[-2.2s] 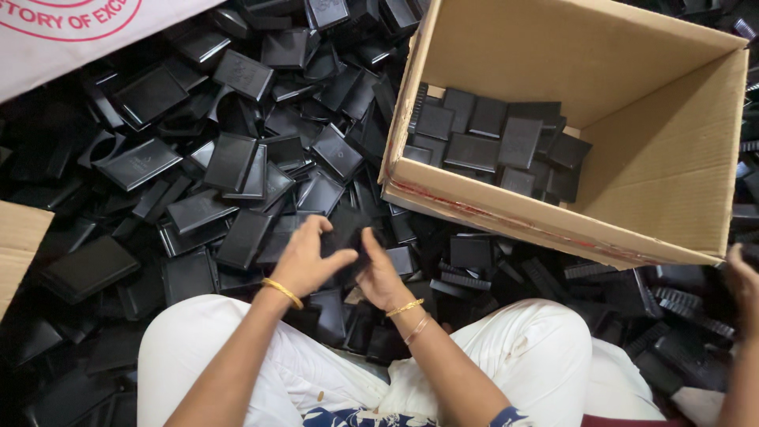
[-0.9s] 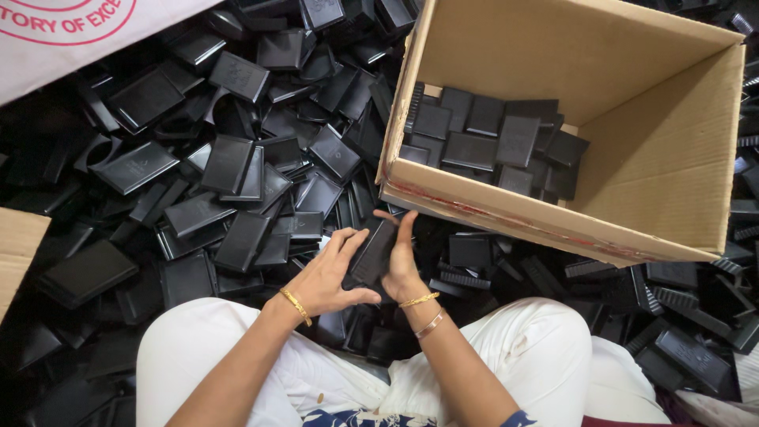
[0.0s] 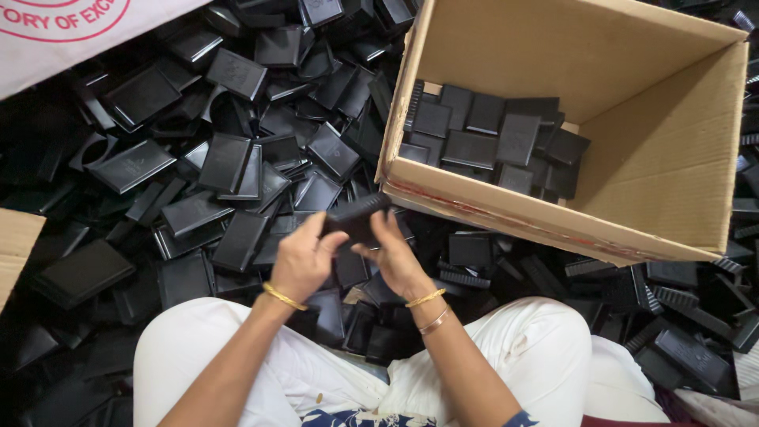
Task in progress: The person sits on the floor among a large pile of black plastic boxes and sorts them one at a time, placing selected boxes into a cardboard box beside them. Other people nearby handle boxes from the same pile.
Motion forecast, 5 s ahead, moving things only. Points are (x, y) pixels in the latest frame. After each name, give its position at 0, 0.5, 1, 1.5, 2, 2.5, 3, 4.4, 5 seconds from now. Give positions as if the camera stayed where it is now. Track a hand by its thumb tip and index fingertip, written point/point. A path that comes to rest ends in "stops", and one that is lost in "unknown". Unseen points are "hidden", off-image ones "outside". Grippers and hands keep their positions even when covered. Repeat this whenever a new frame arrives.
black plastic box: (357, 218) (543, 109) (527, 162) (527, 162) (527, 162) (527, 162) hidden hidden hidden
black plastic box: hidden (349, 261) (347, 255) (365, 248) (358, 233) (367, 231) (440, 164) (436, 127) (436, 127)
black plastic box: hidden hidden hidden hidden hidden hidden hidden (324, 204) (375, 231)
left hand: (341, 234)/(332, 216) (278, 198)/(277, 188) (327, 253)/(349, 227) (322, 227)/(309, 206) (341, 265)/(348, 227) (353, 272)/(360, 229) (331, 226)/(329, 199) (336, 224)/(324, 190) (362, 244)/(358, 217)
right hand: (382, 217)/(370, 210) (462, 192)/(487, 180) (349, 276)/(354, 242) (371, 261)/(389, 213) (377, 259)/(394, 202) (381, 254)/(400, 198) (466, 198)/(485, 175) (425, 272)/(433, 256) (398, 221)/(398, 203)

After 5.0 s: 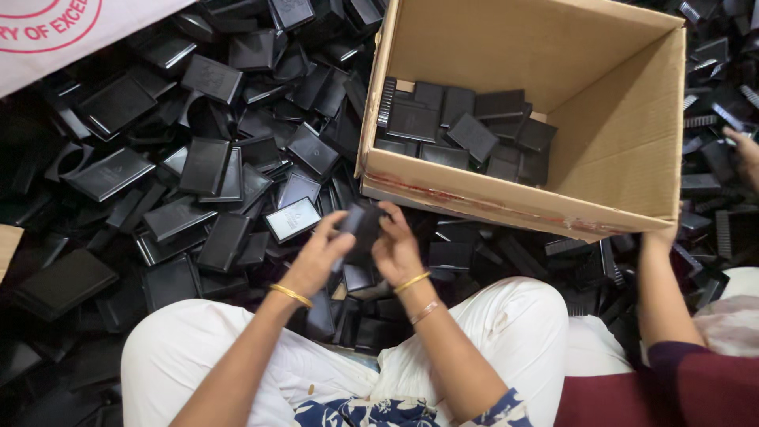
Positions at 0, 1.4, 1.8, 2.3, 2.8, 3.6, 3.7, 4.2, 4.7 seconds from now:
black plastic box: (361, 228) (493, 98) (513, 166) (513, 166) (513, 166) (513, 166) (513, 166) hidden hidden
black plastic box: hidden hidden hidden (332, 265) (359, 240) (367, 240) (378, 235) (516, 56) (462, 133)
left hand: (348, 240)/(343, 214) (314, 220)/(308, 203) (329, 272)/(325, 246) (323, 257)/(321, 260) (357, 268)/(342, 253) (360, 273)/(362, 227) (351, 255)/(358, 217) (323, 217)/(318, 203) (339, 273)/(350, 237)
right hand: (382, 215)/(381, 198) (452, 181)/(472, 160) (332, 286)/(360, 252) (377, 253)/(398, 217) (368, 260)/(370, 218) (385, 242)/(398, 196) (405, 226)/(400, 192) (488, 154)/(503, 143) (410, 275)/(413, 270)

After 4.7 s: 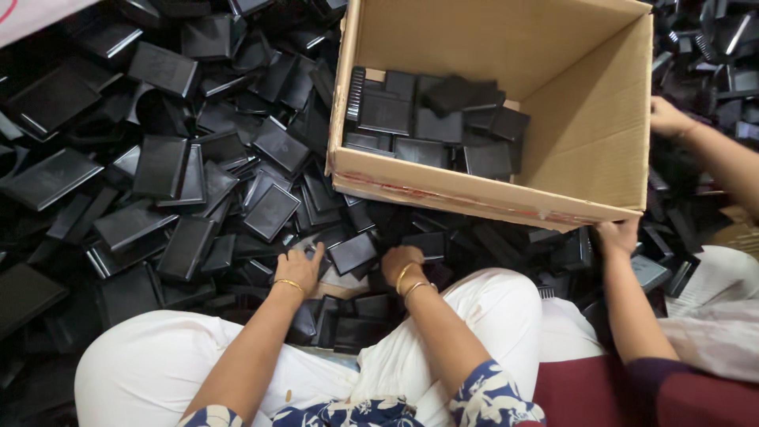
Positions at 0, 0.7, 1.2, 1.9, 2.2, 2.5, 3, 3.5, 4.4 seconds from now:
black plastic box: hidden hidden (309, 212) (306, 226) (313, 225) (326, 223) (320, 232) (433, 118) (419, 84)
left hand: (318, 268)/(328, 231) (319, 276)/(316, 236) (311, 243)/(285, 180) (302, 244)/(287, 220) (320, 257)/(304, 220) (319, 246)/(298, 207) (308, 241)/(289, 232) (320, 267)/(306, 243) (296, 216)/(297, 199)
right hand: (390, 265)/(393, 261) (344, 266)/(368, 242) (342, 249)/(338, 234) (333, 256)/(339, 198) (336, 245)/(337, 201) (346, 233)/(340, 195) (329, 239)/(331, 228) (420, 171)/(483, 155) (356, 216)/(354, 214)

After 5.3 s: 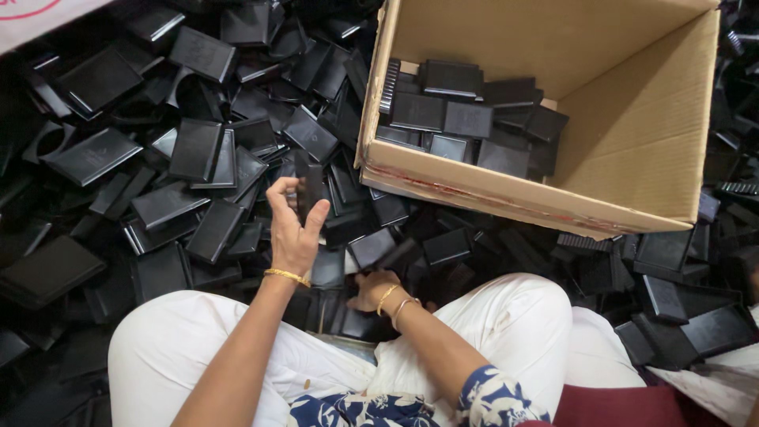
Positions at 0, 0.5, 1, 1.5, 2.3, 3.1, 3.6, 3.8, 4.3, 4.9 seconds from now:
black plastic box: (308, 190) (340, 220) (338, 213) (345, 218) (514, 93) (507, 100) stops
black plastic box: hidden hidden hidden hidden hidden (363, 223) (348, 223) (337, 215) (329, 196) (363, 215)
left hand: (326, 203)/(295, 181) (338, 242)/(338, 212) (333, 238)/(332, 206) (343, 249)/(346, 211) (336, 253)/(338, 236) (362, 227)/(363, 210) (348, 224)/(355, 210) (315, 200)/(348, 205) (307, 192)/(339, 195) (362, 239)/(355, 198)
right hand: (343, 308)/(356, 279) (356, 246)/(367, 194) (356, 243)/(372, 184) (366, 234)/(373, 191) (386, 217)/(377, 210) (381, 203)/(377, 196) (392, 242)/(412, 207) (422, 272)/(423, 260) (426, 236)/(432, 230) (374, 223)/(373, 185)

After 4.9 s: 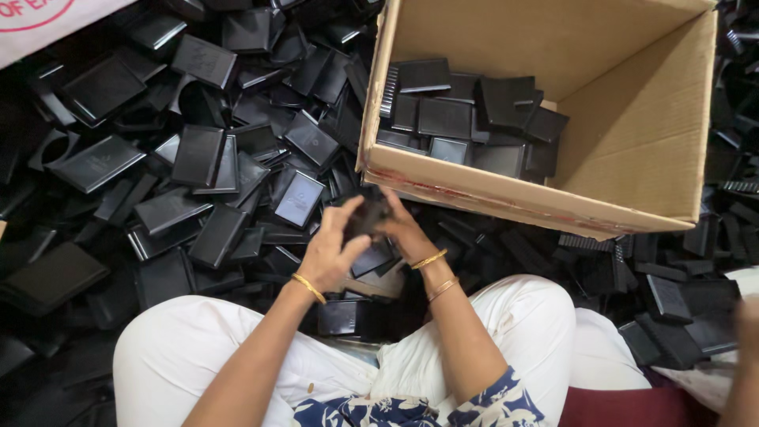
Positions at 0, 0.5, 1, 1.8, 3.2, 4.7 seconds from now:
black plastic box: (365, 216) (355, 222) (352, 217) (360, 212) (457, 150) (457, 150)
black plastic box: hidden hidden hidden hidden (346, 260) (310, 206)
left hand: (364, 240)/(357, 199) (345, 228)/(356, 201) (348, 252)/(354, 209) (352, 244)/(353, 203) (340, 241)/(333, 236) (312, 199)/(296, 177)
right hand: (376, 224)/(375, 187) (358, 248)/(360, 189) (364, 251)/(366, 187) (387, 214)/(387, 173) (383, 286)/(382, 266) (380, 227)/(415, 191)

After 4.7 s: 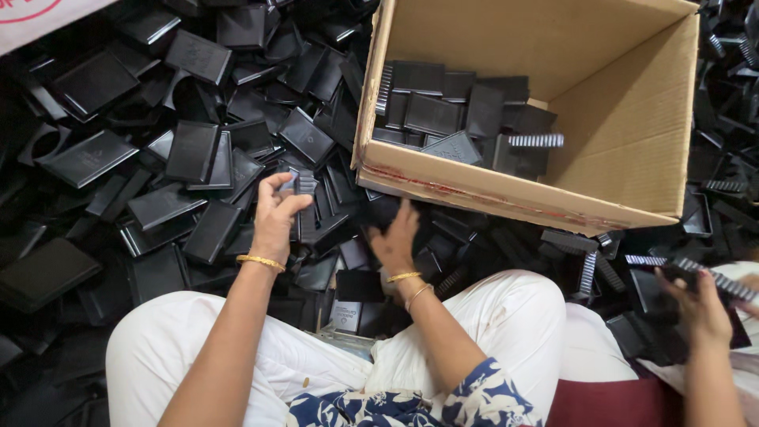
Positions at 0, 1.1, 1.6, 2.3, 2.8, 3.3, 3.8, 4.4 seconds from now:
black plastic box: (304, 204) (306, 208) (320, 213) (347, 223) (355, 197) (489, 107) (475, 118) (475, 118)
black plastic box: hidden hidden hidden hidden hidden (330, 235) (326, 209) (349, 211)
left hand: (305, 198)/(290, 176) (309, 202)/(293, 177) (325, 222)/(313, 186) (344, 240)/(344, 204) (307, 214)/(307, 189) (327, 245)/(340, 231) (309, 214)/(303, 198) (355, 222)/(331, 197)
right hand: (374, 226)/(408, 190) (326, 264)/(332, 263) (342, 261)/(344, 213) (377, 207)/(381, 190) (375, 212)/(389, 186) (354, 282)/(348, 243) (349, 241)/(356, 226) (352, 229)/(371, 196)

